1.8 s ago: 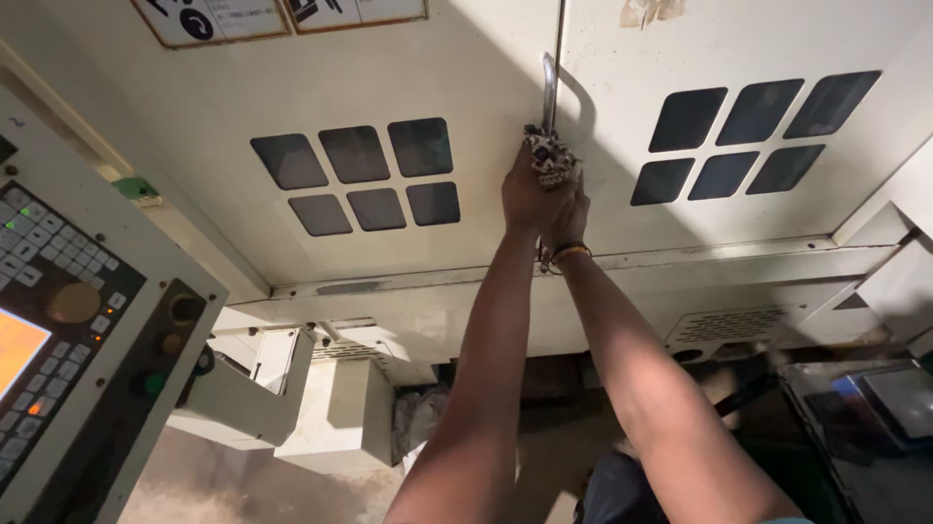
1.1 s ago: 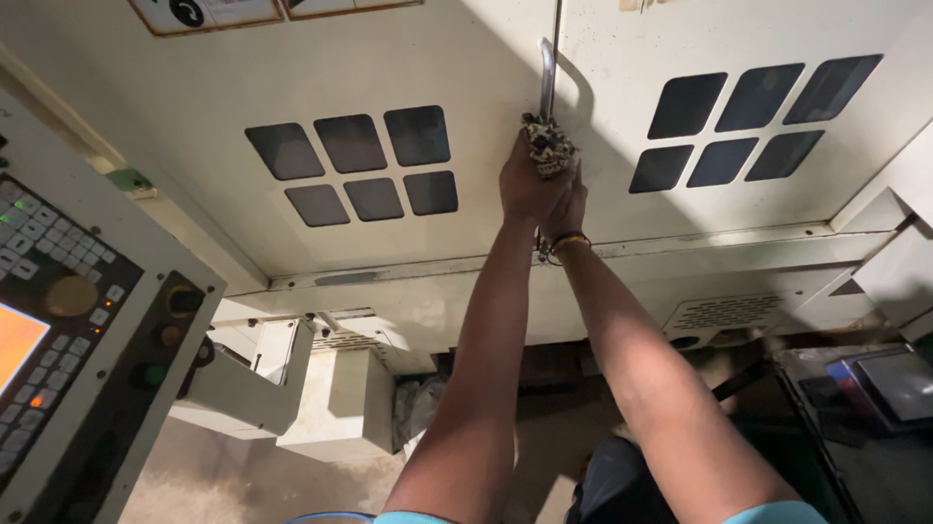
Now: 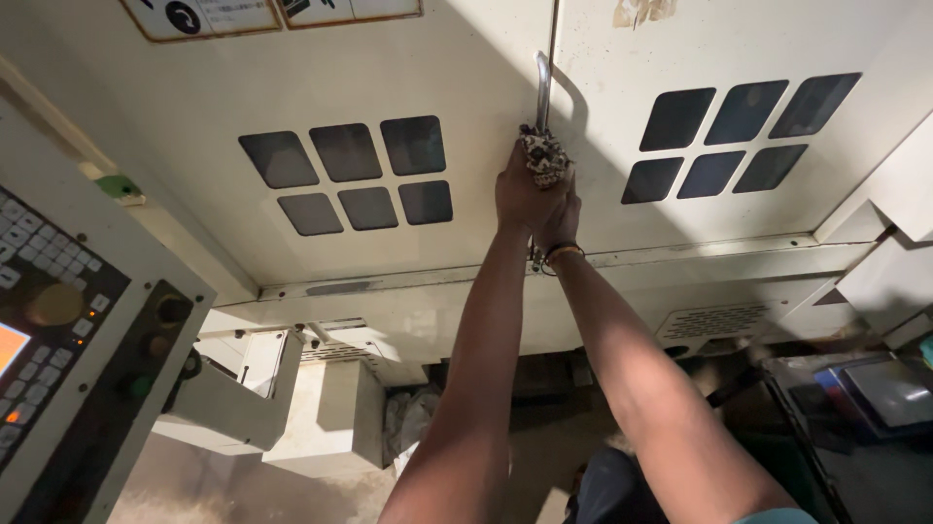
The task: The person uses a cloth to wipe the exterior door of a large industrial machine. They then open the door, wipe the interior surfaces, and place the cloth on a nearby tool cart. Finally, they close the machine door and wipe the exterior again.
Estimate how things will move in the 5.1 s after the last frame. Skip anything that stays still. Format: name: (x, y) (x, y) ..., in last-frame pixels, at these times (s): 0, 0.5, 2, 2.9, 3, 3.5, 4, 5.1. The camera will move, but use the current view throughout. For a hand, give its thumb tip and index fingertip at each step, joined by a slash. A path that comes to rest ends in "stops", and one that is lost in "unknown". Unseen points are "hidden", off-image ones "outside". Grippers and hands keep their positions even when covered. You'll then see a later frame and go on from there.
cream sliding machine door with torn sticker: (741, 96) (737, 93) (741, 103) (735, 116) (733, 115) (731, 116) (726, 128) (754, 94)
left hand: (571, 169)/(540, 143) (569, 167)/(538, 142) (572, 175)/(538, 143) (584, 183)/(534, 147) (585, 180)/(540, 149) (579, 180)/(530, 142) (580, 179)/(535, 152) (587, 177)/(543, 144)
right hand: (552, 177)/(542, 166) (571, 173)/(543, 164) (575, 176)/(546, 165) (578, 184)/(553, 172) (557, 184)/(546, 176) (578, 183)/(547, 170) (535, 194)/(549, 180) (575, 179)/(548, 175)

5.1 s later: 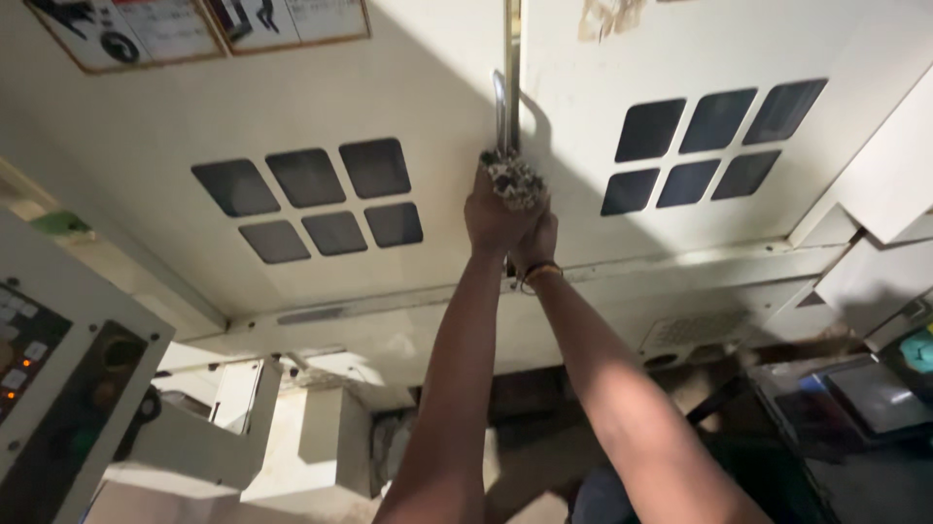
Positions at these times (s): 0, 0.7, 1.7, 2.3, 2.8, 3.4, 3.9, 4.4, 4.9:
right hand: (541, 193)/(514, 190) (521, 196)/(523, 185) (553, 188)/(522, 179) (559, 194)/(524, 184) (536, 203)/(539, 180) (536, 192)/(523, 185) (558, 189)/(527, 180) (553, 195)/(521, 187) (561, 197)/(528, 187)

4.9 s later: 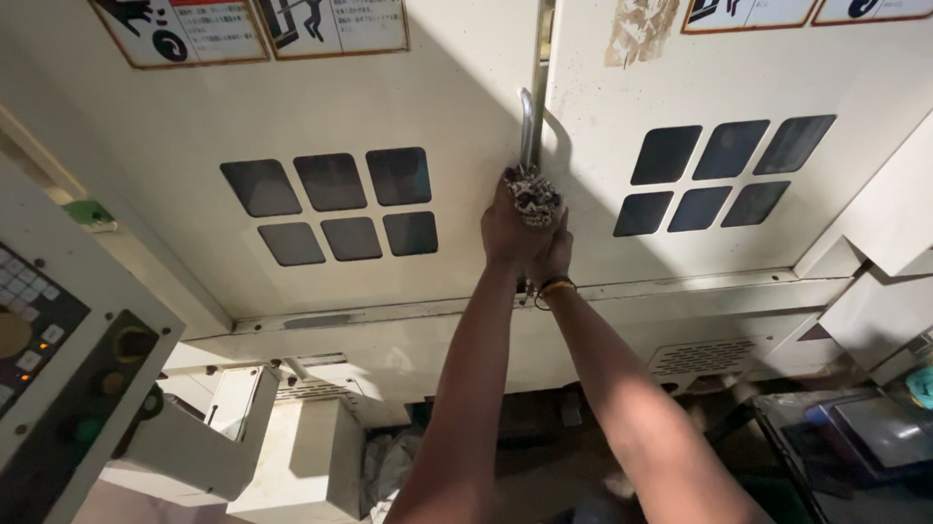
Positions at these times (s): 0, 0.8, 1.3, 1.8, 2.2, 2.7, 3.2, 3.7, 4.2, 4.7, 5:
right hand: (567, 213)/(536, 201) (537, 215)/(536, 204) (565, 210)/(533, 201) (555, 207)/(527, 200) (554, 209)/(529, 202) (539, 210)/(527, 203) (529, 213)/(531, 200) (548, 209)/(527, 197) (530, 215)/(531, 203) (547, 212)/(527, 201) (540, 215)/(531, 202)

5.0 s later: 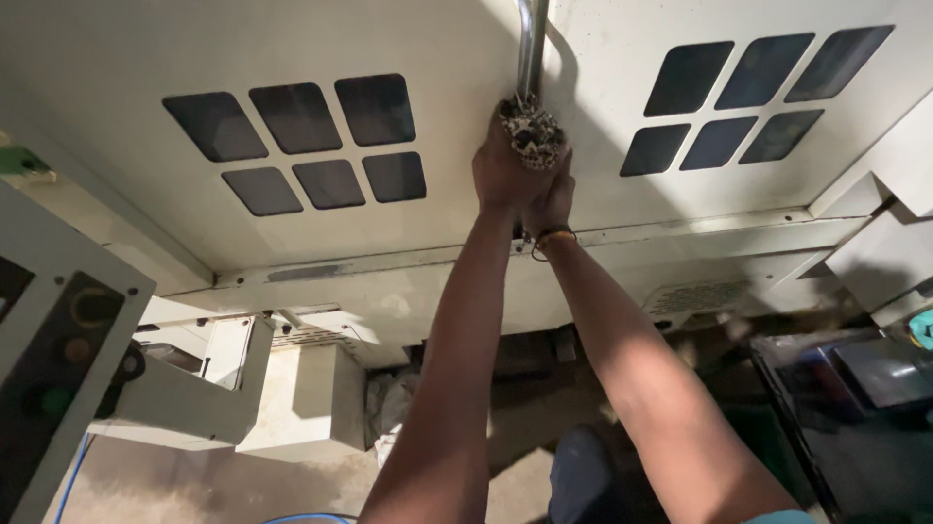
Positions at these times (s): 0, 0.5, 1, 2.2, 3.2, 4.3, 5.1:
right hand: (548, 156)/(538, 141) (516, 171)/(548, 146) (507, 179)/(538, 161) (518, 179)/(534, 169) (510, 178)/(532, 167) stops

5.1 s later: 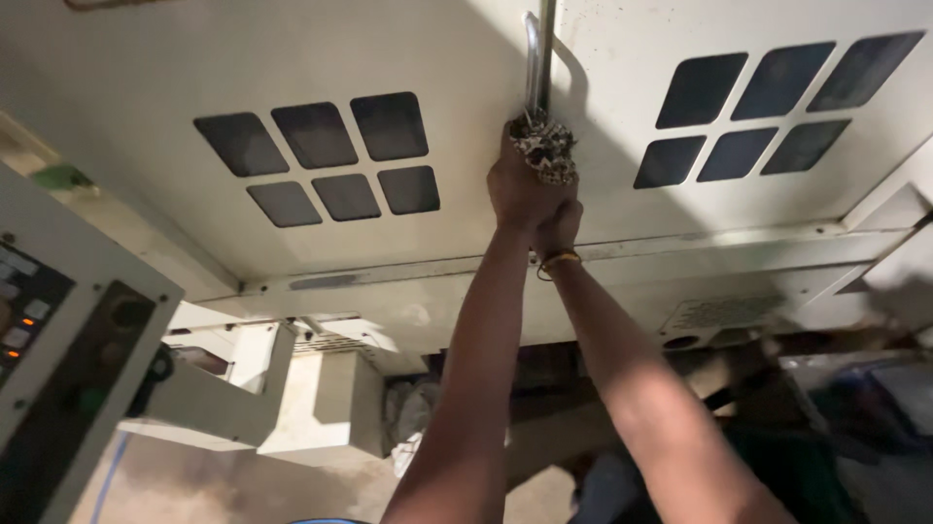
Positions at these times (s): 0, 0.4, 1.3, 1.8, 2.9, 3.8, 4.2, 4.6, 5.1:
patterned cloth rag: (545, 147) (540, 147) (544, 149) (546, 155) (540, 149) (515, 162) (369, 191) (246, 240) (514, 331)
cream sliding machine door: (306, 112) (301, 117) (300, 109) (296, 109) (295, 113) (284, 87) (120, 73) (128, 155) hidden
cream sliding machine door with torn sticker: (777, 64) (771, 60) (780, 63) (773, 72) (776, 56) (861, 68) (900, 25) outside (930, 158)
left hand: (573, 167)/(529, 122) (570, 168)/(524, 125) (569, 165)/(530, 115) (566, 170)/(529, 125) (565, 167)/(519, 116) (538, 193)/(501, 145) (401, 215)/(384, 208) (340, 270)/(339, 267) (604, 430)/(598, 421)
right hand: (532, 191)/(543, 178) (531, 186)/(548, 174) (530, 190)/(550, 177) (510, 204)/(540, 184) (550, 186)/(548, 170) (583, 209)/(590, 220) (621, 195)/(623, 207) (834, 192)/(835, 198) outside

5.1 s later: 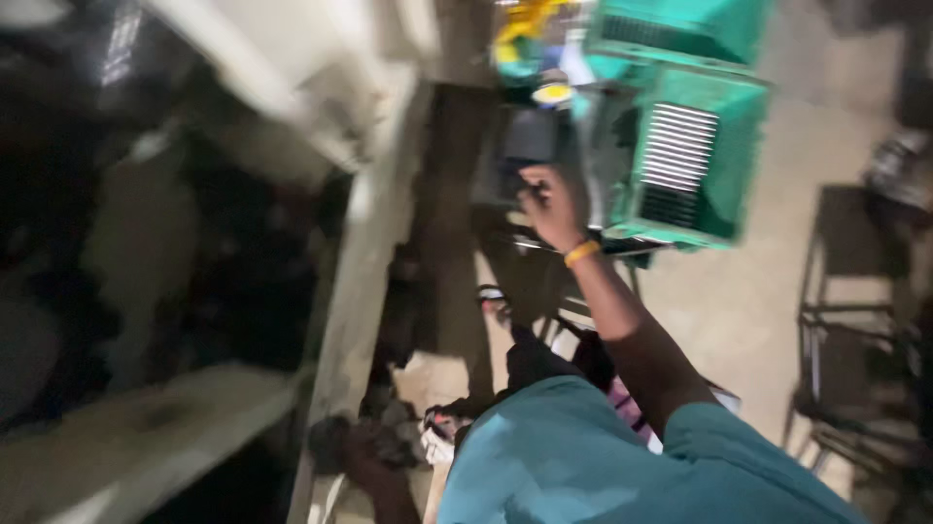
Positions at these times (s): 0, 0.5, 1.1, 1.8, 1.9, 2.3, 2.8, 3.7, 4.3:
patterned cloth rag: (350, 441) (576, 281) (544, 315) (393, 476) (387, 511) outside outside outside outside
thin steel rod: hidden hidden (621, 212) (394, 493) (391, 513) outside outside outside outside
thin steel rod: hidden hidden hidden hidden hidden outside outside (185, 468) outside
left hand: (446, 381)/(439, 374) (595, 309)/(586, 294) (570, 330)/(548, 309) (383, 486)/(388, 461) (375, 518)/(375, 491) outside outside outside outside
right hand: (528, 197)/(530, 179) (674, 226)/(683, 207) (623, 220)/(627, 217) (373, 522)/(376, 500) outside outside outside (170, 418)/(154, 459) (100, 511)/outside

